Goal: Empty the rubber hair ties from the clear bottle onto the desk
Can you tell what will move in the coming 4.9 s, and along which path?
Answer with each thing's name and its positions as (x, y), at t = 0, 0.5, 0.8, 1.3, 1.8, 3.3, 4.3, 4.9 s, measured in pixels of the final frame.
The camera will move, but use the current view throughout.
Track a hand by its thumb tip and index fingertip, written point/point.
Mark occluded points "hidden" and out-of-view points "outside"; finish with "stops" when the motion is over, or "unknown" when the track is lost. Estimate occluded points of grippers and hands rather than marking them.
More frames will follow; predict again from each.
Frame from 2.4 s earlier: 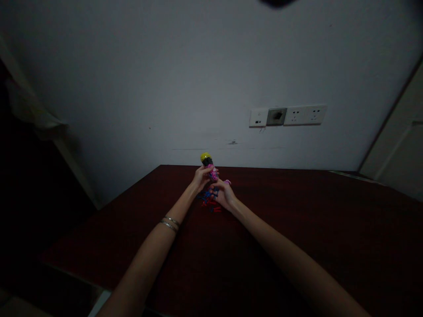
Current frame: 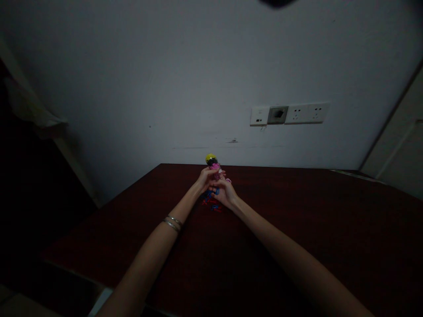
clear plastic bottle: (215, 166) (205, 162) (202, 161) (208, 163) (210, 162) (207, 161) (217, 165) (205, 163)
bunch of pink hair ties: (216, 168) (210, 170) (208, 170) (211, 173) (214, 174) (214, 175) (220, 177) (215, 178)
bunch of black hair ties: (213, 162) (203, 159) (201, 157) (208, 161) (210, 160) (206, 160) (217, 163) (205, 161)
bunch of yellow hair ties: (210, 158) (200, 153) (198, 151) (206, 154) (208, 153) (203, 154) (214, 156) (201, 154)
left hand: (219, 170)/(220, 165) (210, 164)/(210, 160) (207, 163)/(207, 158) (213, 168)/(212, 160) (215, 168)/(213, 161) (211, 164)/(212, 158) (220, 170)/(224, 163) (209, 162)/(210, 157)

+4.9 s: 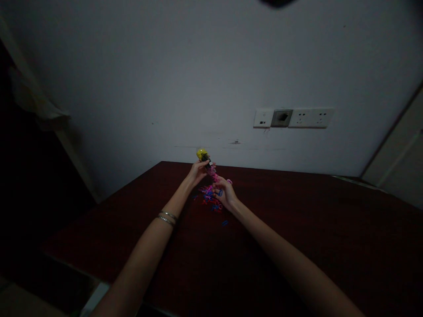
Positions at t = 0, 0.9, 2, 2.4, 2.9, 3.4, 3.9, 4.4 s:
clear plastic bottle: (206, 162) (213, 165) (217, 166) (214, 167) (205, 163) (216, 167) (209, 164) (210, 164)
bunch of pink hair ties: (215, 178) (207, 193) stops
bunch of black hair ties: (206, 160) (213, 163) (216, 164) (216, 169) (210, 170) (218, 168) (215, 172) (215, 173)
bunch of yellow hair ties: (202, 153) (210, 157) (213, 159) (210, 161) (201, 158) (213, 161) (207, 160) (208, 161)
left hand: (209, 162)/(211, 156) (215, 168)/(221, 162) (219, 170)/(224, 164) (217, 170)/(220, 162) (209, 164)/(209, 155) (219, 171)/(224, 165) (214, 166)/(216, 160) (215, 167)/(217, 161)

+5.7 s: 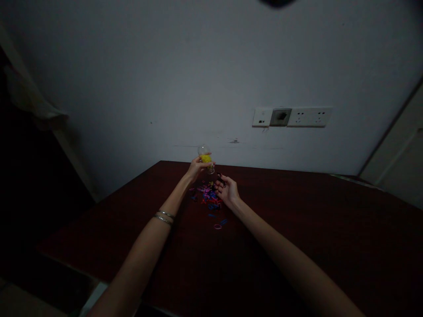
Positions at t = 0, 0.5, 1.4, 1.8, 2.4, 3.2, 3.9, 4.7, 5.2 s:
left hand: (211, 164)/(210, 154) (215, 172)/(213, 167) (208, 163)/(207, 162) (209, 163)/(208, 163) (211, 163)/(209, 163) (211, 165)/(209, 165) (210, 164)/(210, 164) (210, 165)/(210, 163) (211, 163)/(215, 163)
right hand: (222, 178)/(219, 176) (213, 184)/(214, 187) (208, 191)/(210, 185) (208, 191)/(211, 191) (211, 191)/(211, 189) (214, 185)/(212, 185) (214, 184)/(212, 186) (216, 183)/(212, 181) (211, 187)/(212, 169)

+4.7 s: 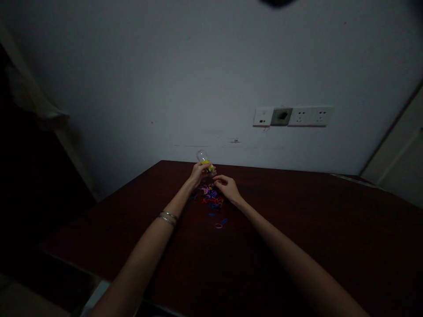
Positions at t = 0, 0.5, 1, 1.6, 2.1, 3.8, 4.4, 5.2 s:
clear plastic bottle: (206, 163) (208, 163) (214, 165) (206, 161) (212, 160) (217, 167) (211, 161) (216, 163)
bunch of yellow hair ties: (208, 166) (210, 165) (214, 165) (210, 169) (218, 181) (217, 177) (215, 172) (217, 172)
left hand: (211, 164)/(211, 163) (212, 163)/(216, 163) (220, 169)/(223, 167) (210, 163)/(213, 159) (217, 166)/(217, 158) (221, 165)/(221, 168) (216, 163)/(216, 163) (220, 165)/(222, 164)
right hand: (216, 183)/(213, 180) (212, 187)/(213, 169) (211, 189)/(213, 169) (213, 187)/(211, 174) (222, 176)/(220, 177) (212, 184)/(215, 169) stops

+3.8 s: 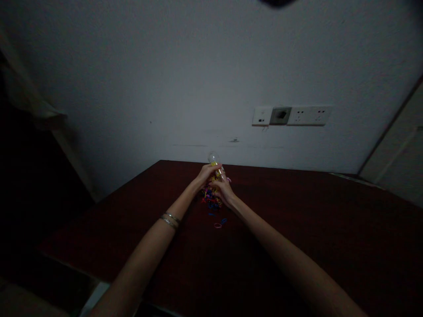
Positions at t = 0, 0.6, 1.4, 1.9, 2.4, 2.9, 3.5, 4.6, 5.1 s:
clear plastic bottle: (217, 166) (210, 161) (215, 163) (210, 163) (208, 159) (211, 161) (210, 162) (205, 161) (205, 162)
bunch of yellow hair ties: (216, 177) (214, 172) (216, 172) (214, 172) (217, 185) (216, 192) stops
left hand: (220, 164)/(221, 168) (216, 162)/(215, 162) (219, 164)/(221, 164) (215, 164)/(217, 161) (213, 163)/(212, 153) (217, 166)/(216, 159) (216, 164)/(213, 160) (210, 161)/(210, 158) (209, 161)/(206, 158)
right hand: (212, 184)/(215, 168) (212, 187)/(213, 171) (211, 185)/(214, 168) (209, 185)/(211, 171) (220, 176)/(220, 178) (219, 175)/(220, 183) (217, 178)/(213, 179) (227, 170)/(224, 168) (225, 185)/(222, 177)

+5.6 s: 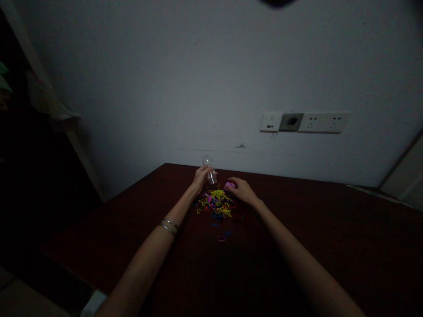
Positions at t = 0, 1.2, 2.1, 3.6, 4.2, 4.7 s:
clear plastic bottle: (210, 170) (211, 174) (215, 176) (217, 175) stops
pink bottle cap: (230, 187) (226, 175) (229, 174) stops
left hand: (214, 167)/(212, 167) (214, 172)/(214, 172) (216, 174)/(218, 174) (217, 172)/(220, 173) stops
right hand: (228, 187)/(227, 181) (227, 178)/(225, 171) (228, 177)/(227, 170) (231, 179)/(232, 171) stops

